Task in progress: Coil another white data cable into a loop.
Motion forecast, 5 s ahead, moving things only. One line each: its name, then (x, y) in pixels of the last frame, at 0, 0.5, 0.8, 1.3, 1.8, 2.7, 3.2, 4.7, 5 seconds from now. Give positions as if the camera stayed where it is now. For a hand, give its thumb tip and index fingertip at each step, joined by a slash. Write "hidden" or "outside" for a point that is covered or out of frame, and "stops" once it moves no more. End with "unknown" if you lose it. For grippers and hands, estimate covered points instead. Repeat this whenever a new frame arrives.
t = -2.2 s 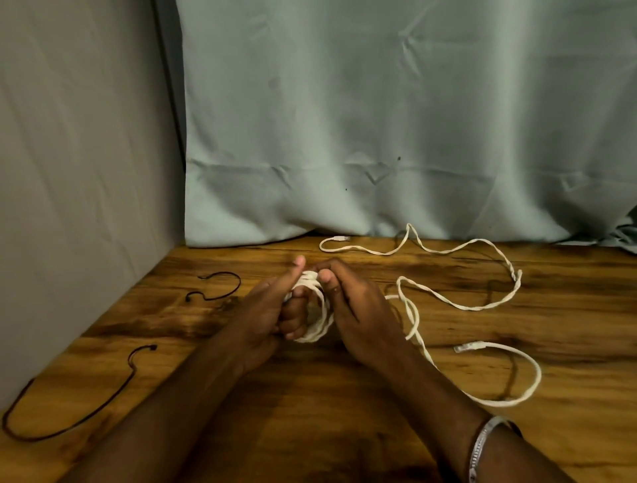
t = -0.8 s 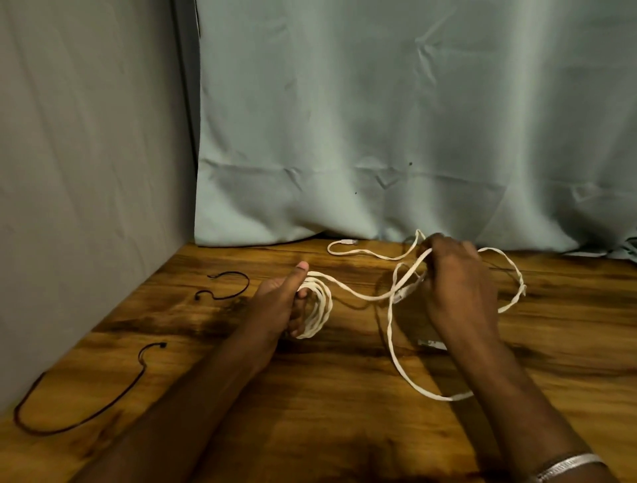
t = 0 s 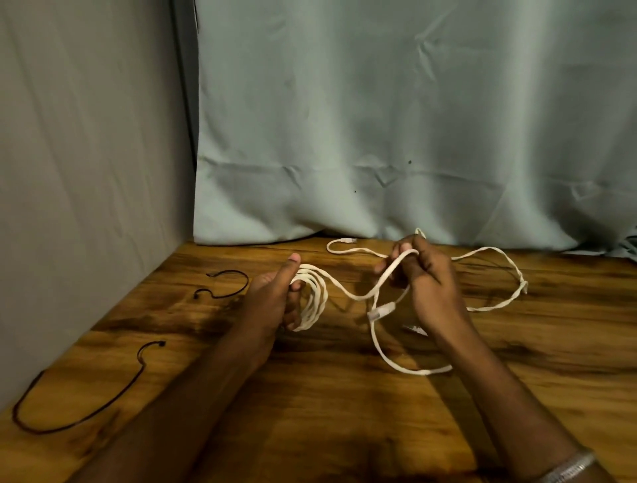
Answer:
white data cable: (314, 297) (317, 299) (315, 297) (287, 282) (300, 292) (308, 321) (324, 329) (307, 313) (304, 309)
white data cable: (448, 261) (431, 278) (438, 269) stops
left hand: (300, 255)/(295, 289) (305, 257)/(301, 292) (303, 256)/(299, 290) (267, 243)/(270, 273) (295, 255)/(297, 294) (307, 264)/(300, 305) (325, 270)/(317, 310) (314, 268)/(318, 280) (316, 264)/(320, 277)
right hand: (401, 248)/(388, 258) (376, 294)/(366, 310) (378, 262)/(356, 274) (325, 313)/(300, 311) (290, 345)/(269, 345) (286, 324)/(292, 312) (314, 301)/(323, 274) (325, 285)/(288, 305) (314, 283)/(303, 307)

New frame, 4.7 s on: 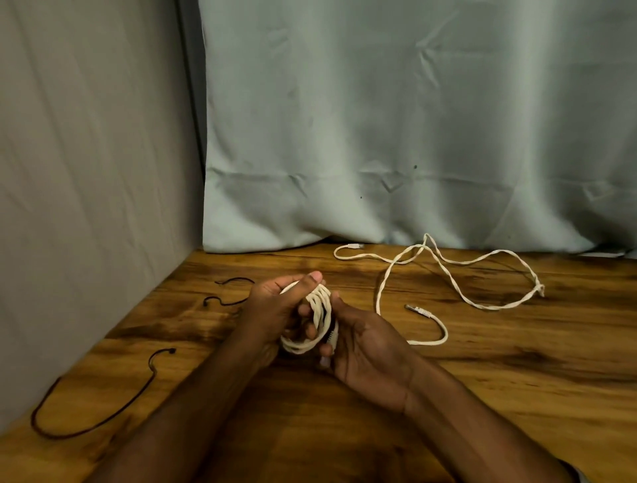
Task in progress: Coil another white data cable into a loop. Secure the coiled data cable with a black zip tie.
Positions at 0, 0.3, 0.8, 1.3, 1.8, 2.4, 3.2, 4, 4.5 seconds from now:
white data cable: (314, 320) (311, 316) (329, 309) (346, 293) (358, 290) (367, 284) (326, 280) (372, 289) (398, 282)
black zip tie: (236, 292) (236, 292) (236, 292) (249, 285) (298, 281) (314, 285) (334, 276) (361, 277) (365, 270)
left hand: (320, 275)/(325, 287) (322, 271)/(327, 283) (328, 292)/(337, 275) (268, 297)/(259, 288) (290, 278)/(298, 281) (317, 281)/(321, 279) (328, 291)/(320, 306) (338, 296)/(342, 293) (344, 281)/(345, 269)
right hand: (331, 292)/(295, 313) (320, 290)/(310, 314) (347, 273)/(334, 304) (360, 264)/(357, 298) (369, 263)/(366, 296) (376, 264)/(358, 287) (335, 287)/(330, 297) (382, 258)/(378, 253) (409, 251)/(407, 246)

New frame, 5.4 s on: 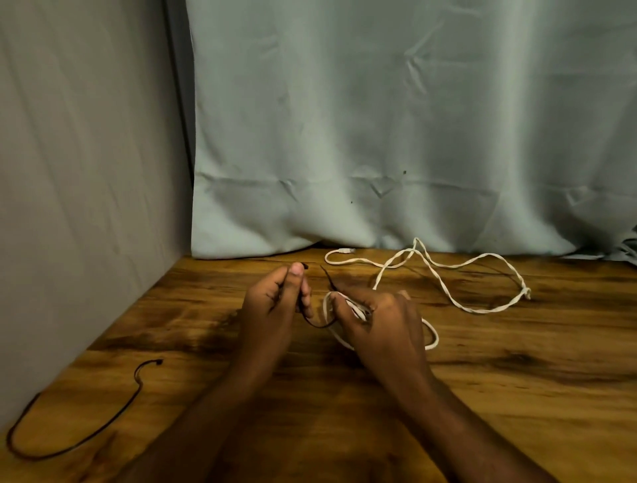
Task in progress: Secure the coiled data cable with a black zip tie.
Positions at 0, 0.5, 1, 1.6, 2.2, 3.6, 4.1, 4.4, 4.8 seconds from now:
white data cable: (346, 310) (347, 315) (350, 314) (348, 318) (361, 314) (336, 353) (337, 344) (337, 347) (329, 363)
black zip tie: (317, 321) (316, 324) (319, 326) (323, 293) (332, 291) (328, 316) (323, 326) (313, 308) (263, 295)
left hand: (296, 262)/(309, 293) (295, 267)/(309, 297) (300, 269)/(313, 299) (312, 281)/(323, 313) (325, 290)/(327, 315) (307, 281)/(311, 279) (317, 282)/(317, 281) (297, 265)/(301, 268) (205, 249)/(207, 250)
right hand: (336, 290)/(332, 283) (326, 297)/(323, 295) (330, 297)/(330, 297) (330, 304)/(332, 307) (341, 295)/(338, 290) (328, 307)/(313, 311) (319, 301)/(312, 298) (314, 309)/(311, 306) (309, 325)/(302, 334)

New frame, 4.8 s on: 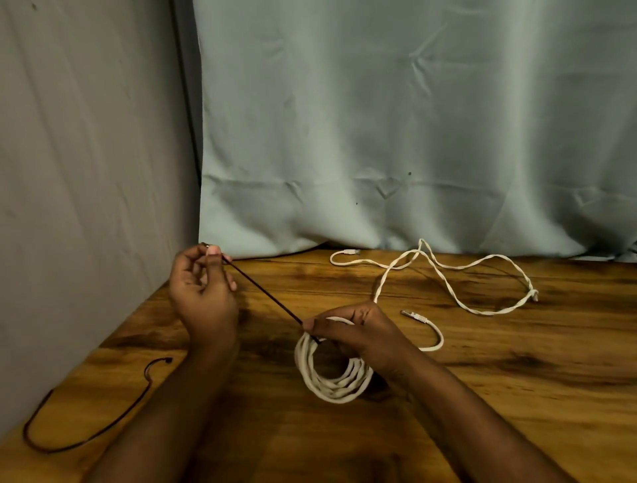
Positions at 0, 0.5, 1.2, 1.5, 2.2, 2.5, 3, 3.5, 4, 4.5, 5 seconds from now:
white data cable: (333, 362) (337, 310) (324, 329) (357, 322) (354, 329) (351, 329) (371, 334) (371, 347) (369, 346) (344, 325) (343, 326)
black zip tie: (269, 295) (338, 266) (329, 272) (354, 283) (349, 276) (375, 258) (388, 261) (367, 307) (364, 307) (338, 285) (337, 312)
left hand: (212, 250)/(214, 251) (294, 273)/(296, 263) (324, 319)/(331, 308) (358, 321)/(353, 283) (346, 297)/(337, 304) (348, 301)/(341, 309) (382, 341)/(386, 324) (362, 326)/(373, 301) (367, 325)/(375, 298) (339, 296)/(345, 295) (327, 294)/(346, 310)
right hand: (314, 325)/(307, 334) (337, 295)/(324, 297) (332, 274)/(325, 335) (389, 257)/(369, 290) (356, 265)/(340, 284) (359, 269)/(366, 285) (374, 270)/(390, 287) (347, 300)/(350, 312) (348, 298)/(341, 311) (344, 314)/(355, 267) (338, 305)/(340, 264)

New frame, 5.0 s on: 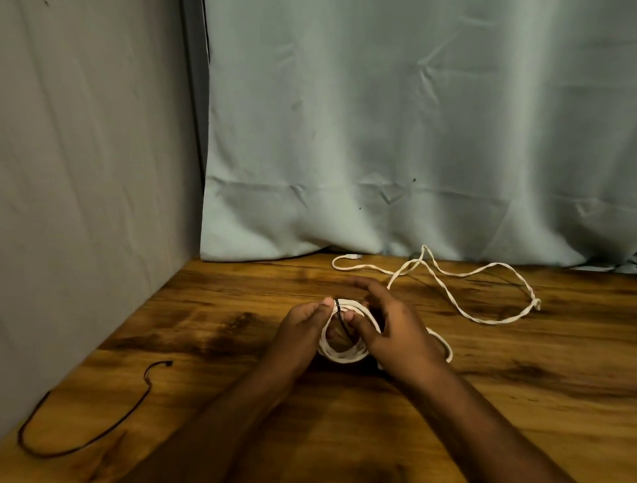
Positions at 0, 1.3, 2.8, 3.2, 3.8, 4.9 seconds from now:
white data cable: (347, 332) (360, 356) (351, 334) (345, 324) (330, 327) (365, 343)
black zip tie: (341, 318) (374, 287) (350, 303) (340, 321) (333, 322) (379, 288)
left hand: (331, 299)/(351, 316) (364, 333)/(363, 324) (351, 307)/(345, 305) (338, 300)/(338, 314) (332, 293)/(345, 317) (364, 319)/(354, 325)
right hand: (343, 310)/(346, 270) (355, 291)/(367, 308) (357, 289)/(342, 300) (349, 301)/(355, 276) (341, 318)/(329, 306) (370, 285)/(374, 295)

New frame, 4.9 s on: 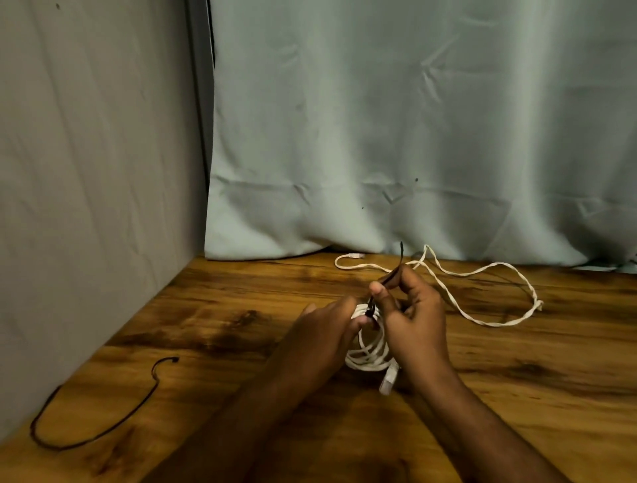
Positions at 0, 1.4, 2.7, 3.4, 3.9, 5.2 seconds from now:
white data cable: (368, 341) (345, 328) (337, 317) (334, 313) (339, 317) (340, 323)
black zip tie: (382, 286) (344, 308) (352, 290) (346, 289) (351, 294) (349, 299)
left hand: (367, 316)/(358, 322) (340, 306)/(347, 310) (337, 297)/(338, 288) (337, 292)/(337, 281) (343, 295)/(344, 286) (344, 300)/(344, 290)
right hand: (373, 283)/(378, 293) (350, 312)/(350, 297) (354, 294)/(357, 290) (355, 298)/(359, 296) (358, 303)/(362, 306) (359, 302)/(353, 306)

